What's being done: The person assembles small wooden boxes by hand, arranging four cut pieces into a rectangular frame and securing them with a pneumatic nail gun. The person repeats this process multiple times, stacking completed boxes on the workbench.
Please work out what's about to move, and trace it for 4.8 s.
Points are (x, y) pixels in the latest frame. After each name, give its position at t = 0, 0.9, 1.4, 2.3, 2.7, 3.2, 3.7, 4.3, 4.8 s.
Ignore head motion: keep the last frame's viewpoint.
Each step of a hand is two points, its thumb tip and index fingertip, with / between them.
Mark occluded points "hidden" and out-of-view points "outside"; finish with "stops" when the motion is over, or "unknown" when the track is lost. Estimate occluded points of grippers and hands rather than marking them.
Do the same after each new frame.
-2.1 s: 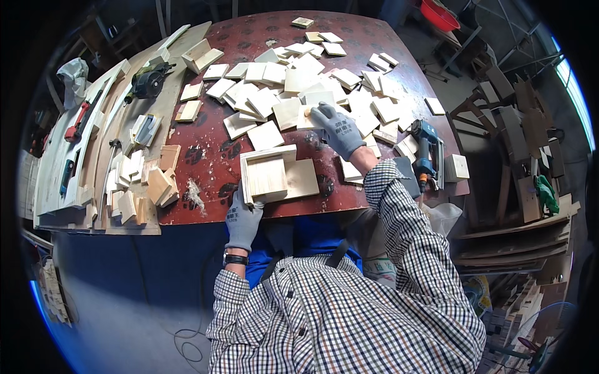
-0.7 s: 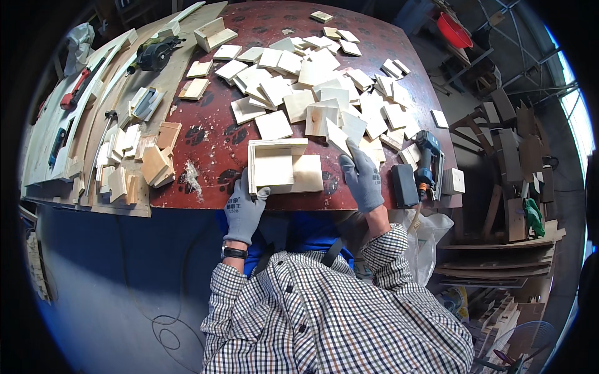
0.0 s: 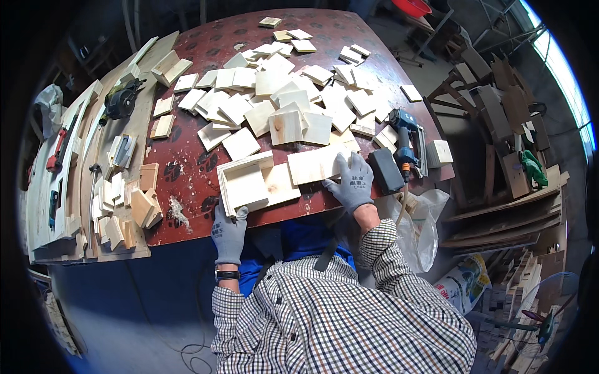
square wooden panel with faint grain: hidden hidden hidden hidden hidden hidden (282, 106) (289, 85) (280, 122)
pale wooden square: (331, 161) (351, 166) (335, 176) stops
pale wooden square: (348, 151) (364, 157) (348, 161) (350, 138) (344, 146) hidden hidden hidden hidden
right hand: (327, 181)/(340, 153) (369, 173)/(353, 161) (347, 180)/(362, 160) (345, 150)/(354, 139) (338, 151)/(344, 134) (274, 123)/(263, 102) (287, 99)/(289, 92) (294, 79)/(298, 75) (286, 114)/(273, 99)

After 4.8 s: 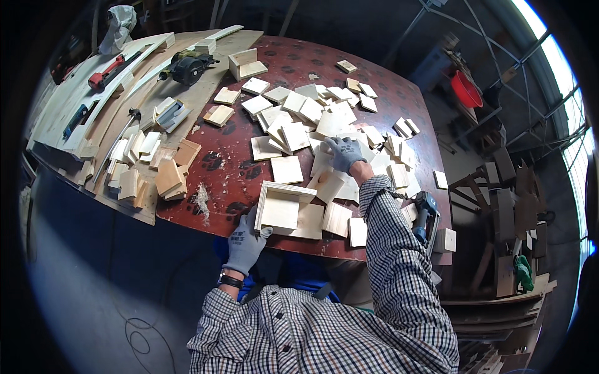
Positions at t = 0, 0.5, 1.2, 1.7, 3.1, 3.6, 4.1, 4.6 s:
square wooden panel with faint grain: (324, 163) (323, 163) (333, 152) (339, 166) (363, 208) (292, 209) (278, 208) (275, 206)
pale wooden square: (330, 124) (330, 123) (342, 124) (346, 131) (348, 158) stops
left hand: (271, 228)/(256, 208) (270, 227)/(255, 207) (268, 227)/(255, 206) (270, 226)/(256, 204) (261, 230)/(243, 208) (279, 228)/(261, 186) (272, 226)/(265, 197) (271, 227)/(262, 194)
right hand: (332, 158)/(326, 140) (329, 158)/(330, 146) (350, 143)/(350, 141) (353, 147)/(344, 141) (376, 211)/(379, 204) (304, 220)/(311, 205) (282, 224)/(298, 201) (280, 226)/(297, 205)

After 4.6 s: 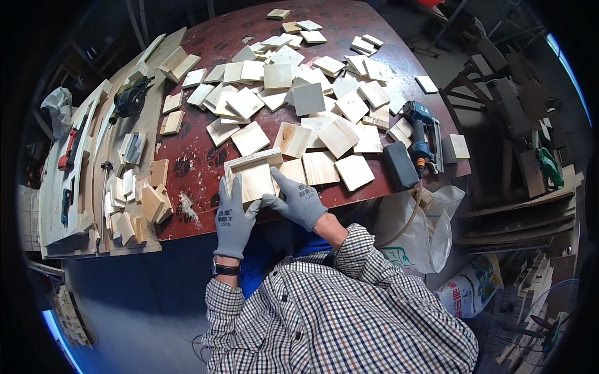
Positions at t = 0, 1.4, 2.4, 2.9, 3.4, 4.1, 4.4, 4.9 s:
square wooden panel with faint grain: (254, 180) (186, 191) (198, 201) (206, 213) (209, 216) (212, 208) (211, 193) (219, 185)
small pale wooden piece: (362, 47) (362, 47) (362, 47) (362, 47) (367, 54) (351, 42) (327, 92) hidden
left hand: (259, 202)/(236, 175) (197, 191)/(205, 191) (206, 205)/(210, 203) (212, 214)/(211, 208) (217, 215)/(216, 212) (216, 213)/(216, 208) (217, 200)/(217, 196) (227, 194)/(209, 178)
right hand: (265, 198)/(276, 169) (338, 187)/(352, 170) (376, 107)/(387, 93) (364, 67)/(385, 60) (358, 45)/(384, 53) (363, 45)/(350, 45) (326, 111)/(331, 92) (274, 110)/(275, 87)

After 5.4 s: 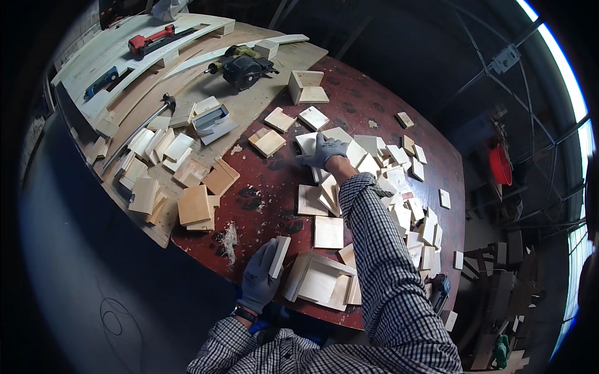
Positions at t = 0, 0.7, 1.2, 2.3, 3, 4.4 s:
pale wooden square: (308, 145) (249, 203) stops
pale wooden square: (320, 172) (273, 221) stops
small pale wooden panel: hidden hidden hidden hidden (366, 160) (381, 154)
right hand: (299, 162)/(319, 137) (326, 145)/(337, 124) (339, 171)/(333, 154) (357, 197)/(353, 173) (366, 166)/(371, 152) (389, 156)/(380, 163)

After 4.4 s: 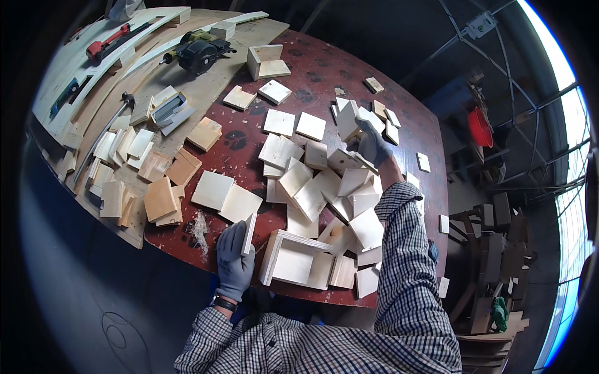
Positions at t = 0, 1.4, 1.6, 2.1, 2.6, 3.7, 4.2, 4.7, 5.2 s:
square wooden panel with faint grain: (249, 234) (227, 209) (234, 222) (293, 255) (292, 250) (289, 253) (288, 251) (283, 246) (285, 246)
small pale wooden panel: (348, 121) (290, 255) (290, 255) hidden hidden hidden hidden hidden hidden
left hand: (248, 246)/(242, 224) (231, 225)/(225, 209) (240, 238)/(231, 215) (277, 276)/(292, 244) (273, 267)/(290, 240) (271, 271)/(274, 243) (267, 269)/(271, 242) (270, 268)/(257, 239) (269, 264)/(259, 244)
right hand: (357, 121)/(348, 130) (307, 274)/(327, 256) (317, 280)/(330, 263) (290, 276)/(308, 253) (289, 269)/(308, 245) (292, 279)/(310, 252) (292, 276)/(310, 249) (288, 276)/(305, 256) (289, 272)/(305, 256)

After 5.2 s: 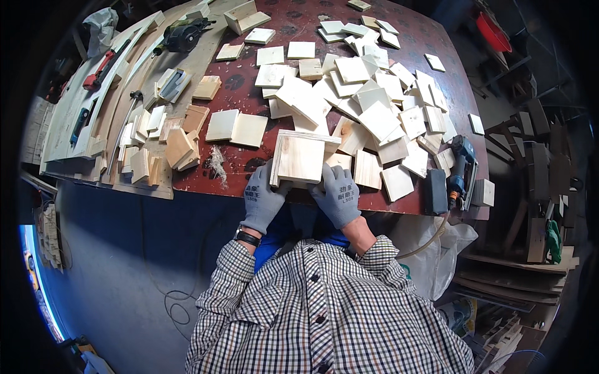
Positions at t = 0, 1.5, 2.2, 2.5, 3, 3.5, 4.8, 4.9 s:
right hand: (313, 186)/(324, 165) (302, 181)/(326, 157) (301, 182)/(325, 160) (306, 184)/(324, 161) stops

